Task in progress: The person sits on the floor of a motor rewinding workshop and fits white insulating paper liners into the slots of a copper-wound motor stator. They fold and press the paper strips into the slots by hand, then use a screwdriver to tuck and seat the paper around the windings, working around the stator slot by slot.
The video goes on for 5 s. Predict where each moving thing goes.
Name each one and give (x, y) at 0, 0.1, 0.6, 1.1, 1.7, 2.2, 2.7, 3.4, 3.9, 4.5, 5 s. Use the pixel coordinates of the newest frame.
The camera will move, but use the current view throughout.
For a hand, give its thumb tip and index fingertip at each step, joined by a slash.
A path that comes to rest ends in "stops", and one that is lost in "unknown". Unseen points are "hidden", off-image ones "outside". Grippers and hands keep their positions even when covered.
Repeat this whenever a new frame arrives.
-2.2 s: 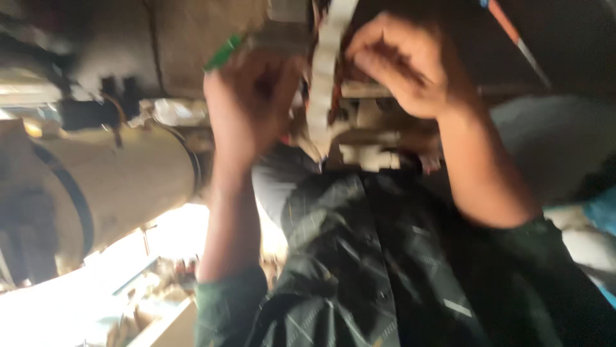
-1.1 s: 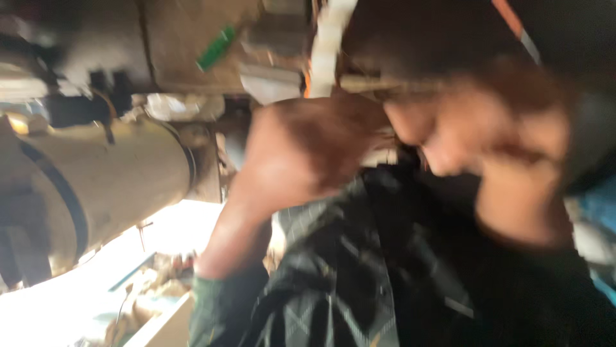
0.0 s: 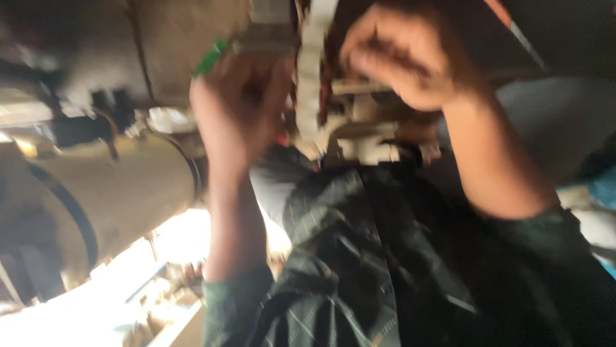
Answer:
thin copper winding wire: hidden hidden (407, 101) (405, 122) hidden hidden hidden (394, 103) (394, 121) hidden hidden
left hand: (290, 61)/(286, 69) (288, 56)/(282, 57) (276, 50)/(271, 61) (299, 70)/(294, 79) (356, 181)/(351, 168) (347, 127)/(343, 123) (324, 84)/(317, 91) (295, 77)/(289, 77) (322, 99)/(313, 103) (357, 176)/(360, 159) (346, 104)/(337, 87)
right hand: (360, 56)/(358, 61) (400, 99)/(384, 109) (428, 116)/(415, 111) (420, 99)/(386, 98) (401, 124)/(380, 127) (383, 87)/(364, 86) (387, 88)/(368, 84) (460, 129)/(431, 127) (504, 148)/(466, 154) (397, 102)/(377, 112) (372, 88)/(363, 84)

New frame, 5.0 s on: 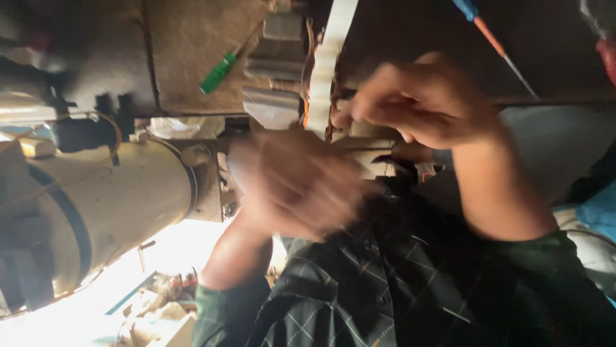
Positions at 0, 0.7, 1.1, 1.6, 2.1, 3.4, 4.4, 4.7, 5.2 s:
left hand: (348, 128)/(341, 114) (298, 82)/(292, 91) (296, 73)/(293, 71) (304, 79)/(301, 88) (296, 83)/(296, 80) (301, 79)/(298, 84) (300, 80)/(302, 87) (359, 195)/(355, 181) (348, 171)/(331, 177)
right hand: (369, 115)/(362, 112) (413, 147)/(396, 146) (367, 101)/(363, 99) (372, 96)/(362, 94) (377, 96)/(368, 95) (358, 72)/(348, 75) (390, 86)/(379, 83) (418, 125)/(404, 124) (380, 114)/(368, 113)

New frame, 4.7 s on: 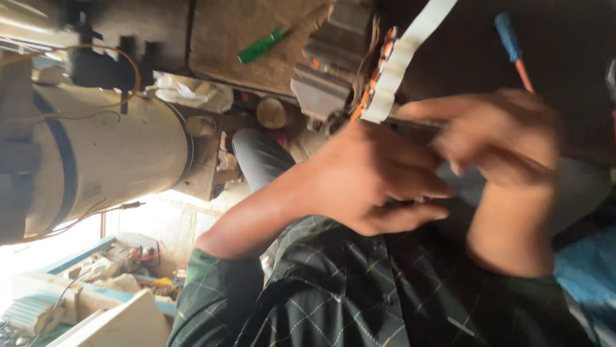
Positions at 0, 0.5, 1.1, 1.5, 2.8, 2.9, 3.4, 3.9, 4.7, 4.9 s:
thin copper winding wire: hidden hidden (418, 129) hidden hidden hidden hidden hidden (431, 123) (422, 134)
left hand: (407, 207)/(407, 191) (401, 181)/(381, 182) (359, 71)/(355, 69) (366, 92)/(369, 100) (398, 167)/(403, 151) (392, 124)/(395, 111) (388, 100)/(387, 92) (361, 79)/(344, 52) (350, 136)/(343, 128) (365, 311)/(367, 285)
right hand: (467, 154)/(452, 149) (436, 134)/(424, 130) (425, 90)/(418, 90) (429, 98)/(423, 92) (482, 160)/(467, 160) (434, 115)/(424, 114) (427, 99)/(414, 99) (418, 102)/(407, 97) (498, 147)/(487, 144) (478, 175)/(472, 175)

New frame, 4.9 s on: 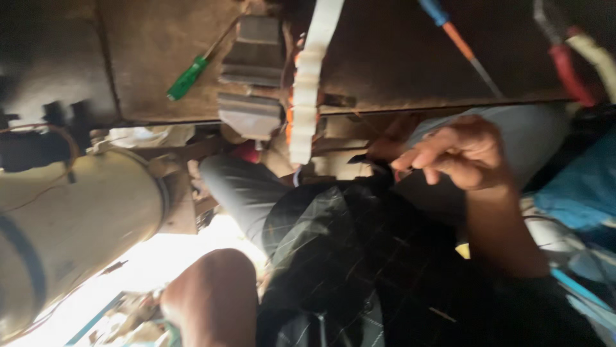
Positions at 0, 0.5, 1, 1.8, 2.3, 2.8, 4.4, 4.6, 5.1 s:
thin copper winding wire: (371, 128) (371, 135) (364, 127) (339, 103) (339, 102) (374, 140) hidden hidden hidden
right hand: (432, 157)/(426, 159) (424, 159)/(418, 160) (430, 183)/(421, 180) (381, 114)/(376, 120) (385, 107)/(374, 88) (448, 173)/(435, 168) (383, 155)/(372, 136) (430, 164)/(418, 140) (395, 133)/(383, 123)

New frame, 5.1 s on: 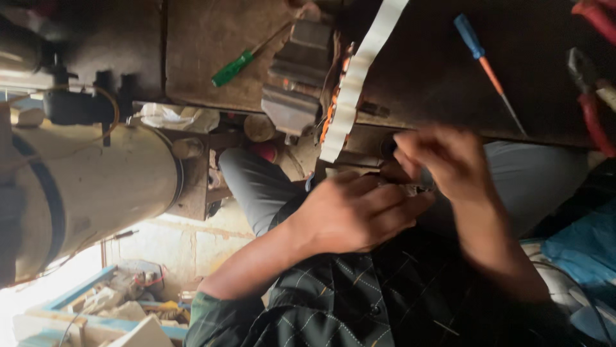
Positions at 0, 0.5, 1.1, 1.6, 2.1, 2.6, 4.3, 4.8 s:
left hand: (402, 212)/(423, 193) (341, 109)/(329, 112) (337, 102)/(333, 104) (335, 104)/(325, 113) (339, 99)/(334, 104) (330, 102)/(332, 102) (404, 149)/(407, 121) (379, 158)/(374, 145)
right hand: (406, 157)/(396, 145) (408, 100)/(388, 105) (403, 95)/(391, 101) (394, 116)/(379, 115) (392, 111)/(380, 111) (393, 110)/(382, 102) unknown

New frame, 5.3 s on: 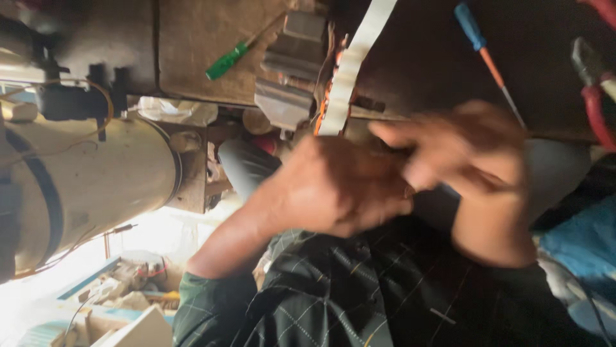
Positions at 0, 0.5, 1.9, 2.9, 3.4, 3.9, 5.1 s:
left hand: (357, 165)/(351, 155) (358, 164)/(355, 149) (320, 86)/(316, 89) (324, 92)/(317, 95) (307, 86)/(309, 82) (312, 94)/(308, 94) (361, 172)/(358, 164)
right hand: (426, 149)/(405, 151) (410, 147)/(402, 149) (421, 140)/(409, 138) (423, 153)/(407, 149) (412, 153)/(402, 151) (408, 143)/(400, 139) (403, 153)/(390, 141)

